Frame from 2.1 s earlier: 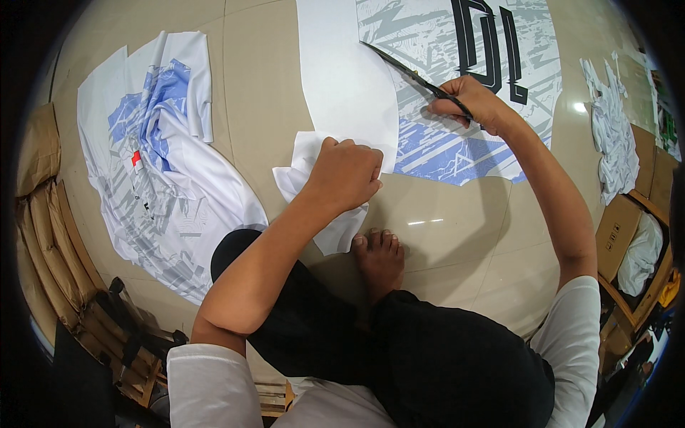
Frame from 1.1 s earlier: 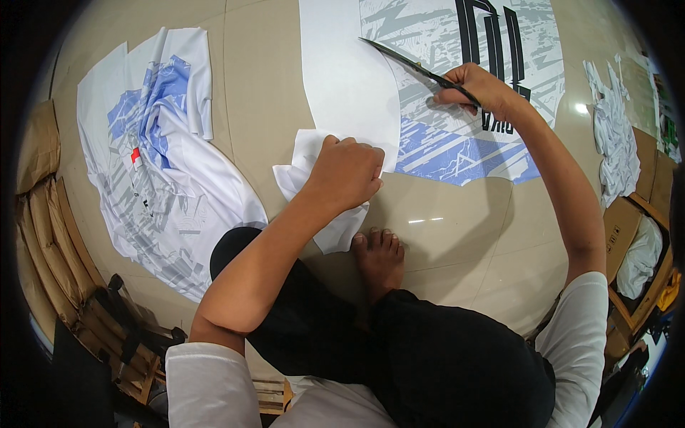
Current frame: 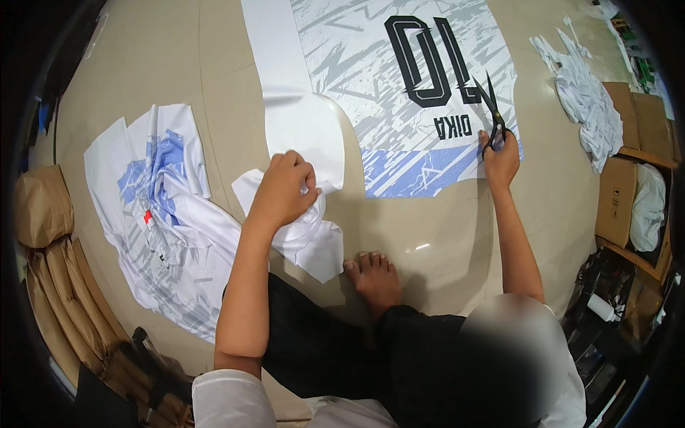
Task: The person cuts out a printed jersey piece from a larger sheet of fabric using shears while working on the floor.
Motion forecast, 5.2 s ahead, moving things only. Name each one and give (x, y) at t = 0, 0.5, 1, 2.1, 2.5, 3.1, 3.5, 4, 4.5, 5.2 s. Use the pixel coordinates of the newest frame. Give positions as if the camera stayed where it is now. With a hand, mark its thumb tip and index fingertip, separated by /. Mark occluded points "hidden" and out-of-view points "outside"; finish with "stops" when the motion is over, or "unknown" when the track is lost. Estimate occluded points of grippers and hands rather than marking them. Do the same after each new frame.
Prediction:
black fabric shears: (496, 116) (510, 136) (513, 156) (385, 215) (366, 203) (357, 189) stops
white margin of printed jersey fabric: (300, 123) (313, 154) (317, 167) (306, 149) stops
left hand: (315, 192)/(308, 187) (350, 237)/(339, 229) (363, 249)/(351, 245) (342, 200)/(337, 196) stops
right hand: (482, 132)/(504, 132) (495, 146)/(515, 147) (498, 167)/(515, 166) (380, 238)/(395, 250) (361, 225)/(378, 238) (353, 214)/(372, 228) stops

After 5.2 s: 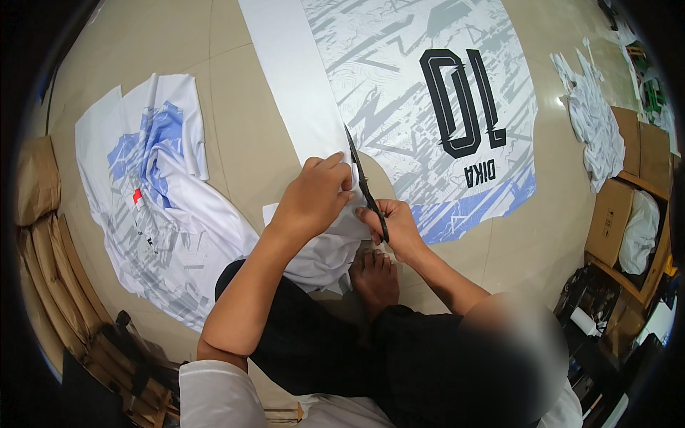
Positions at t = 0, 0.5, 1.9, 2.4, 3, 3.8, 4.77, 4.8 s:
black fabric shears: (363, 182) (361, 171) (357, 159) (355, 150) (355, 147) (349, 130) (343, 114) (343, 114)
right hand: (357, 210)/(373, 227) (354, 202)/(368, 216) (351, 186)/(362, 200) (349, 175)/(359, 190) (347, 173)/(358, 184) (339, 155)/(352, 167) (336, 141)/(351, 153) (336, 141)/(351, 153)

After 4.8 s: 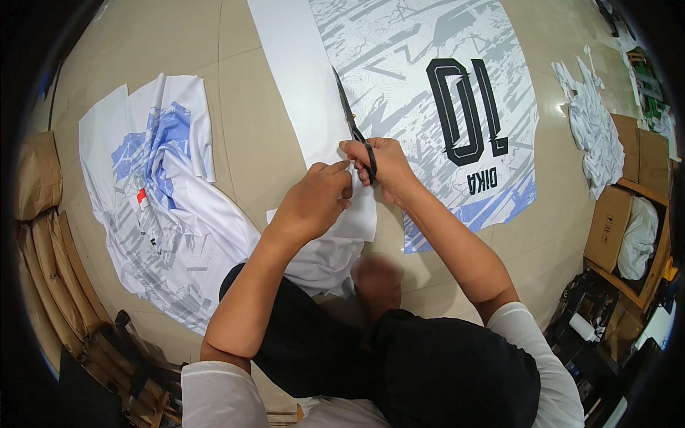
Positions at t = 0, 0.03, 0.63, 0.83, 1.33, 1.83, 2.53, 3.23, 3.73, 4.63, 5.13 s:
black fabric shears: (351, 121) (350, 121) (347, 112) (348, 109) (348, 112) (343, 96) (341, 90) (339, 82) (337, 78) (336, 67) (334, 63)
right hand: (343, 147)/(358, 159) (343, 147)/(358, 159) (338, 138)/(353, 150) (339, 136)/(353, 147) (338, 137)/(352, 147) (331, 119)/(346, 129) (330, 112)/(346, 126) (328, 105)/(343, 116) (325, 97)/(341, 110) (323, 83)/(337, 96) (320, 80)/(335, 90)

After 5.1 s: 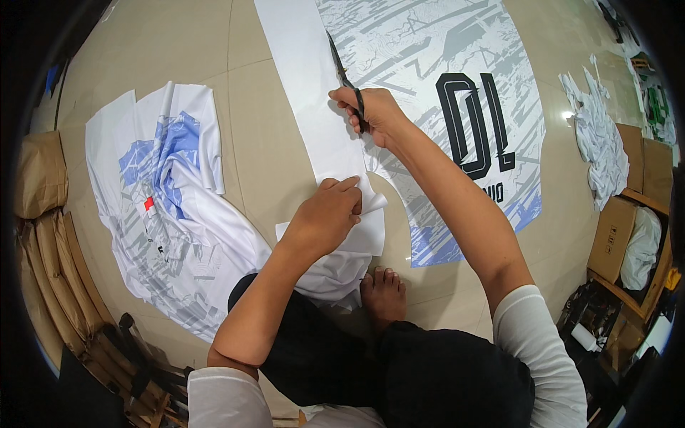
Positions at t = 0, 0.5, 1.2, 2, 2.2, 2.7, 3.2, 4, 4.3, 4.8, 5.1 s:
black fabric shears: (344, 77) (340, 69) (338, 63) (337, 54) (334, 47) (332, 46) (331, 36) (327, 27) (328, 28) (324, 20) (325, 20)
right hand: (330, 94)/(345, 104) (329, 86)/(343, 97) (325, 78)/(340, 89) (321, 68)/(335, 78) (319, 60)/(332, 71) (319, 60)/(332, 68) (314, 47)/(327, 58) (313, 41)/(326, 49) (313, 41)/(326, 48) (310, 32)/(323, 40) (310, 31)/(323, 37)

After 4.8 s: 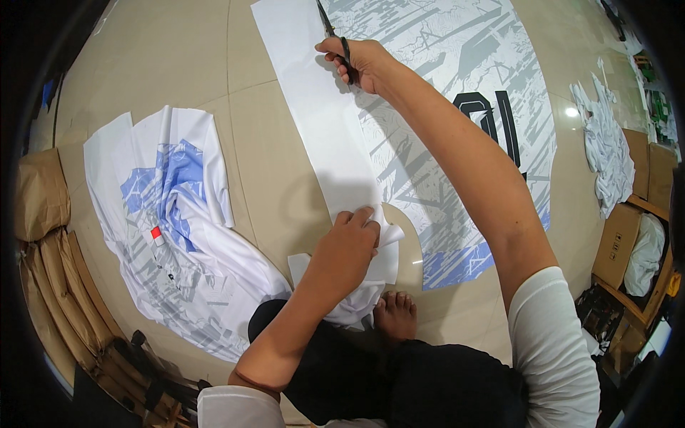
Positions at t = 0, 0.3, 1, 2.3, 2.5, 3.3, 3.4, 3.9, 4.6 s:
black fabric shears: (332, 34) (332, 34) (330, 25) (330, 17) (330, 16) (331, 13) (328, 14) (338, 13) (339, 11)
right hand: (316, 48)/(331, 56) (317, 47)/(331, 53) (314, 39)/(328, 46) (312, 27)/(326, 35) (312, 26)/(326, 33) (309, 21)/(325, 27) (307, 23)/(323, 29) (311, 16)/(322, 21) (311, 15)/(320, 20)

